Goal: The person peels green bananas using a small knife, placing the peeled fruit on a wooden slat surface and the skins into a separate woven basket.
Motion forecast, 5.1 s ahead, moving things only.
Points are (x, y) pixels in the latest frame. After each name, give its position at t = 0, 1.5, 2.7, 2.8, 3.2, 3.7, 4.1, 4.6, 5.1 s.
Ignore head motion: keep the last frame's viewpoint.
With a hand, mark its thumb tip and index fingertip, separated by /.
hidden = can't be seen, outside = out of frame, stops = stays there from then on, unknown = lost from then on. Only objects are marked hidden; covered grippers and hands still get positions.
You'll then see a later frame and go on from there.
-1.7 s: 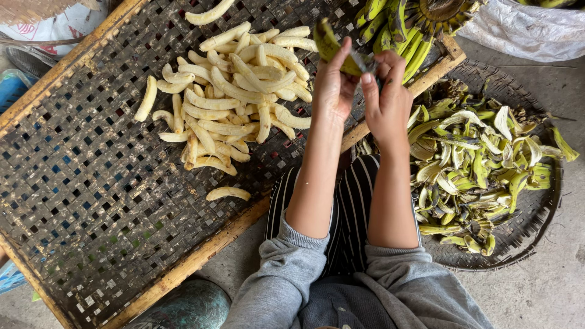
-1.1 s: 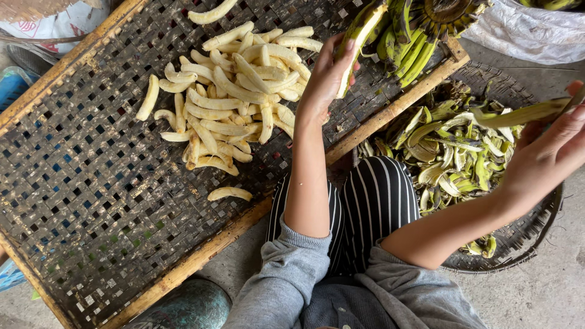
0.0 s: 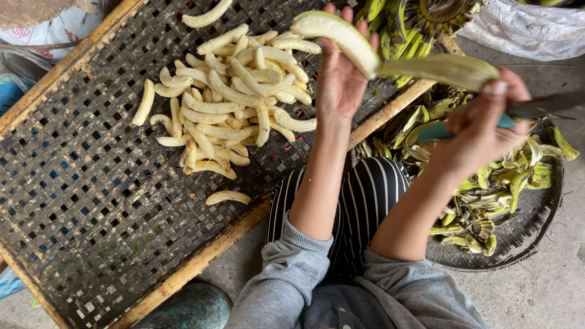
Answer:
knife with teal handle: (512, 111) (525, 154) (417, 80) (429, 89) (433, 112) (375, 100) (362, 75) (393, 51) (425, 71)
bunch of green bananas: (413, 26) (413, 26) (391, 51) (404, 53) (439, 66) (443, 69) stops
banana: (340, 37) (303, 40) (210, 62) stops
banana: hidden hidden hidden hidden (438, 68) (343, 44) (326, 50) (356, 42) (377, 79)
left hand: (331, 43)/(336, 9) (309, 36)/(282, 16) (271, 39)/(265, 18) (278, 38)/(272, 18) (296, 37)/(293, 16) (352, 41)/(355, 43) (334, 39)/(329, 43) (365, 39)/(351, 25) (377, 76)/(386, 55)
right hand: (502, 89)/(502, 80) (573, 105)/(561, 114) (389, 69)/(396, 72) (418, 65)/(414, 75) (463, 81)/(447, 73) (345, 88)/(371, 58) (363, 81)/(375, 58) (394, 65)/(392, 65) (430, 87)/(427, 81)

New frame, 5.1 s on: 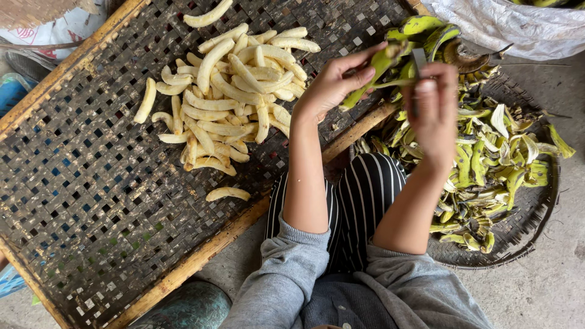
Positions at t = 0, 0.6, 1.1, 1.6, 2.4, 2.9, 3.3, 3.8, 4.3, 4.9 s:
knife with teal handle: (420, 66) (483, 75) (446, 70) (446, 73) (450, 82) (519, 164) (475, 96) (463, 106) (480, 78) (445, 61)
bunch of green bananas: (437, 55) (437, 55) (437, 55) (437, 55) (437, 55) (437, 55) (437, 55) (437, 55) (454, 59) (429, 67)
banana: (373, 73) (410, 59) (411, 64) (408, 63) (392, 52) (180, 136) stops
green banana peel: hidden hidden hidden hidden (428, 72) (461, 136) (485, 182) stops
left hand: (373, 73)/(382, 53) (410, 67)/(411, 56) (407, 57)/(411, 66) (399, 58)/(410, 58) (388, 47)/(398, 49) (225, 53)/(190, 55) (312, 37)/(303, 20) (399, 97)/(397, 61) (392, 99)/(411, 84) (402, 69)/(399, 47)
right hand: (425, 81)/(421, 76) (454, 71)/(468, 67) (433, 67)/(429, 65) (444, 65)/(426, 75) (461, 68)/(438, 76) (573, 106)/(583, 114) (457, 67)/(485, 69) (465, 74)/(466, 84) (463, 60)/(483, 61) (423, 43)/(426, 45)

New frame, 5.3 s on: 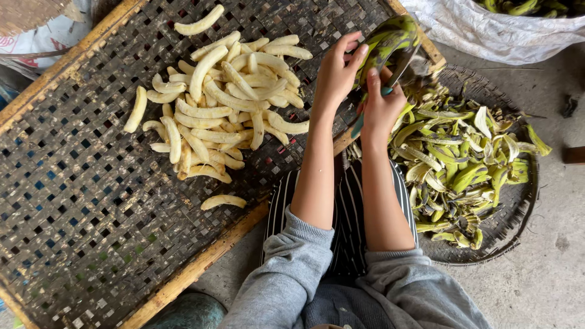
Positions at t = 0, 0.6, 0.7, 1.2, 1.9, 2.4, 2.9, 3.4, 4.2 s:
knife with teal handle: (391, 82) (435, 99) (444, 103) (434, 97) (395, 20) (388, 15) (391, 13) (409, 26) (351, 60)
bunch of green bananas: (391, 59) (389, 73) (390, 74) (396, 92) (377, 92) (379, 88) (381, 90) (379, 85) (369, 88)
banana: hidden hidden hidden (373, 61) (331, 90) (330, 92) (333, 98) (336, 62) (304, 35)
left hand: (366, 48)/(359, 36) (377, 56)/(381, 44) (376, 55)/(382, 44) (381, 64)/(380, 44) (354, 80)/(345, 69) (349, 96)/(338, 73) (345, 99)/(340, 78) (336, 54)/(336, 46) (312, 35)/(303, 7)
right hand: (371, 72)/(374, 68) (418, 71)/(427, 72) (424, 76)/(448, 77) (411, 84)/(417, 84) (375, 25)/(380, 23) (365, 14)/(372, 10) (368, 8)/(377, 4) (388, 5)/(398, 0) (323, 55)/(327, 54)

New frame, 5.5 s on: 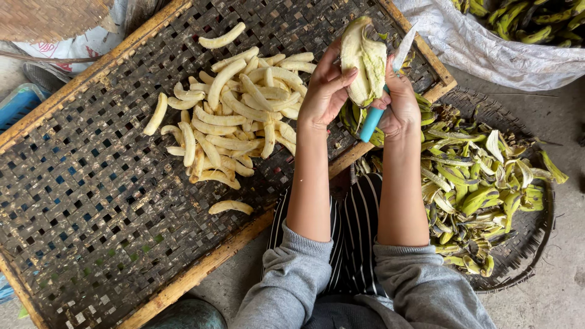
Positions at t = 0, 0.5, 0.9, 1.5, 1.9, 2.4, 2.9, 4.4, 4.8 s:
knife with teal handle: (388, 82) (413, 72) (408, 81) (468, 72) (361, 85) (433, 69) hidden (366, 53) (375, 59)
banana: (355, 59) (368, 64) (300, 54) (319, 61) (320, 75) (336, 68) (231, 53) (221, 57) (221, 57)
left hand: (353, 73)/(347, 38) (366, 67)/(371, 44) (295, 61)/(296, 42) (314, 50)/(320, 39) (313, 58)/(327, 57) (347, 74)/(353, 55) (338, 71)/(327, 48) (346, 52)/(360, 67) (342, 52)/(358, 66)
right hand: (390, 59)/(377, 64) (394, 55)/(390, 51) (404, 55)/(393, 65) (434, 57)/(436, 64) (341, 87)/(349, 75) (413, 59)/(412, 60) unknown

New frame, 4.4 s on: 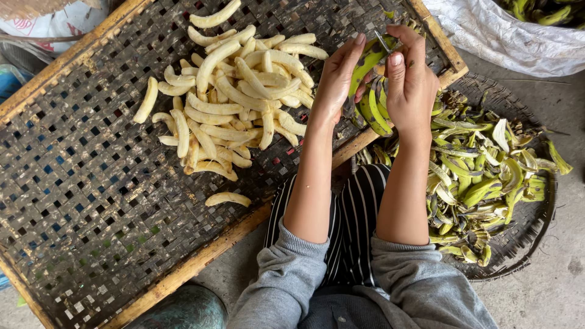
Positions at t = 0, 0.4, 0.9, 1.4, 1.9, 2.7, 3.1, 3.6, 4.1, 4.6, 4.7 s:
knife with teal handle: (384, 46) (393, 52) (394, 56) (430, 85) (517, 84) (423, 79) (496, 109) (446, 96) (420, 64) (401, 49) (390, 53)
banana: (366, 66) (356, 62) (363, 75) (388, 48) (373, 44) (392, 43) (307, 47) (233, 83) stops
banana: hidden hidden hidden hidden hidden hidden hidden (422, 84) (384, 63) (331, 64) (339, 58)
green banana peel: hidden hidden hidden hidden hidden (404, 46) (553, 91) (544, 223) stops
left hand: (359, 40)/(373, 57) (355, 41)/(371, 57) (379, 91)/(360, 63) (381, 61)/(379, 35) (353, 43)/(354, 30) (395, 58)/(388, 36) (295, 46)/(296, 34) (312, 41)/(303, 26) (385, 68)/(374, 56) (309, 45)/(334, 41) (326, 42)/(348, 46)
right hand: (396, 51)/(399, 30) (403, 57)/(400, 36) (405, 62)/(398, 66) (465, 59)/(429, 67) (487, 83)/(491, 78) (415, 58)/(401, 73) (557, 88)/(543, 79) (430, 98)/(440, 97) (396, 57)/(396, 59) (408, 59)/(412, 41) (408, 61)/(405, 39)

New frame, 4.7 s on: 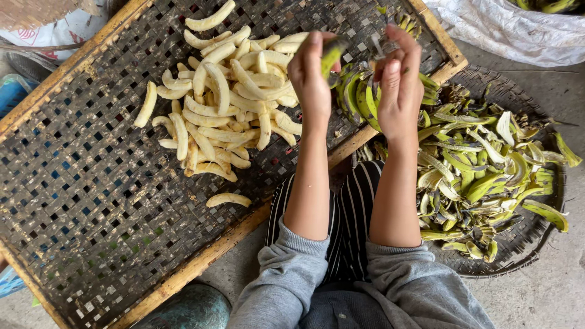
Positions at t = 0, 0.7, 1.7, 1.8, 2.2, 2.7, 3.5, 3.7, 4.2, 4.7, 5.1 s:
knife with teal handle: (379, 50) (386, 45) (534, 153) (543, 172) (418, 76) (469, 102) (421, 82) (436, 78) (429, 111) (412, 101) (464, 134)
banana: (329, 57) (360, 70) (297, 48) (318, 52) (372, 72) (311, 59) (379, 77) (392, 82) (390, 84) (369, 92) (281, 55)
left hand: (315, 42)/(338, 45) (374, 52)/(369, 47) (276, 42)/(283, 27) (298, 34)/(307, 19) (371, 57)/(380, 54) (288, 41)/(297, 33) (358, 50)/(383, 36) (355, 62)/(383, 51) (391, 87)/(372, 44) (381, 102)/(376, 45) (299, 52)/(270, 37)
right hand: (397, 59)/(394, 36) (400, 54)/(385, 62) (572, 103)/(533, 110) (578, 111)/(547, 115) (387, 61)/(398, 52) (518, 67)/(494, 83) (410, 86)/(411, 91) (424, 81)/(421, 91) (427, 93)/(412, 107) (407, 90)/(394, 99) (521, 105)/(496, 102)

